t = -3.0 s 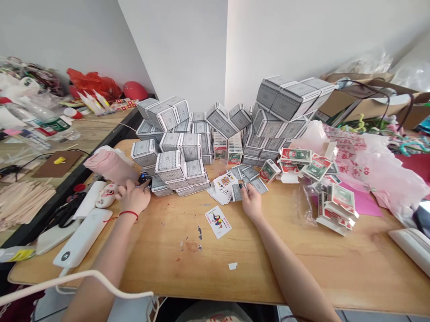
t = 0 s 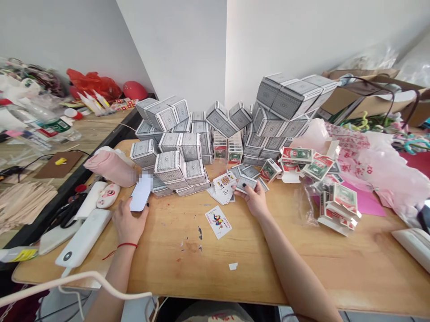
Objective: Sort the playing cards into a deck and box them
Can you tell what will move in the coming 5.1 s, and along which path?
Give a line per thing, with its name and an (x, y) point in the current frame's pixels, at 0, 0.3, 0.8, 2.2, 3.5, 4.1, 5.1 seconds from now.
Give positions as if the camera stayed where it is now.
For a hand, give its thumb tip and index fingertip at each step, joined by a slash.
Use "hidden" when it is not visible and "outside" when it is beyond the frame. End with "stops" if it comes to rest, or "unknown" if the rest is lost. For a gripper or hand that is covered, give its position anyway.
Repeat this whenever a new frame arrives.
right hand: (245, 185)/(247, 182) (243, 185)/(245, 189) (240, 187)/(245, 196) (242, 191)/(247, 193) stops

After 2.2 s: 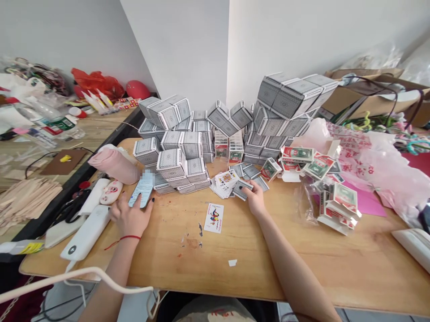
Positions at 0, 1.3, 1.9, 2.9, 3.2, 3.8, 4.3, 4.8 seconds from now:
left hand: (151, 201)/(142, 196) (144, 211)/(139, 206) (143, 212)/(137, 205) (143, 211)/(135, 204) (143, 212)/(137, 206) (143, 212)/(137, 205) (144, 212)/(132, 200) (144, 214)/(136, 201)

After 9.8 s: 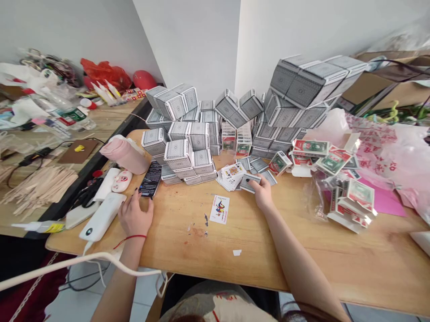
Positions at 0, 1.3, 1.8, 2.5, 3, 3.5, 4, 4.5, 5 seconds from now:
bunch of face-up playing cards: (232, 174) (232, 174) (232, 174) (234, 172) (238, 172) (259, 175) (252, 173) (245, 169) (243, 177)
left hand: (151, 202)/(138, 190) (197, 199)/(200, 187) (243, 173)/(243, 183) (230, 185)/(232, 183) (238, 181)/(239, 178) (242, 186)/(242, 176) (240, 178)/(241, 174) (245, 181)/(249, 174) (239, 173)/(240, 172)
right hand: (249, 181)/(255, 185) (248, 178)/(250, 178) (251, 178)/(246, 191) (264, 179)/(268, 177) (252, 179)/(251, 178) (269, 175)/(272, 172) (259, 175)/(259, 173) (254, 174)/(253, 176) (252, 175)/(252, 175)

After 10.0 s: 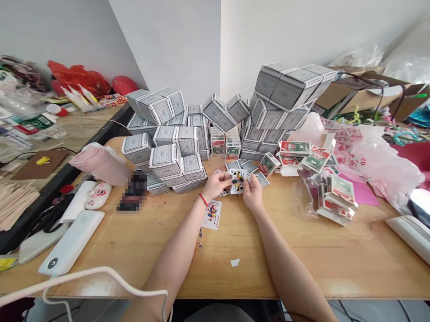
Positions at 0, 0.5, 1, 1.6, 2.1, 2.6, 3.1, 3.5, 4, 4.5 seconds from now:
left hand: (237, 181)/(233, 183) (235, 177)/(234, 181) (231, 176)/(229, 184) (227, 173)/(226, 186) (233, 178)/(233, 184) (233, 180)/(234, 175) (232, 179)/(232, 174) (231, 178)/(232, 174) stops
right hand: (243, 179)/(247, 185) (243, 178)/(244, 180) (239, 180)/(241, 181) (240, 178)/(241, 181) (243, 176)/(244, 178) (243, 175)/(244, 179) (241, 177)/(241, 179) (241, 177)/(239, 177) (237, 179)/(236, 179) (237, 179)/(235, 178)

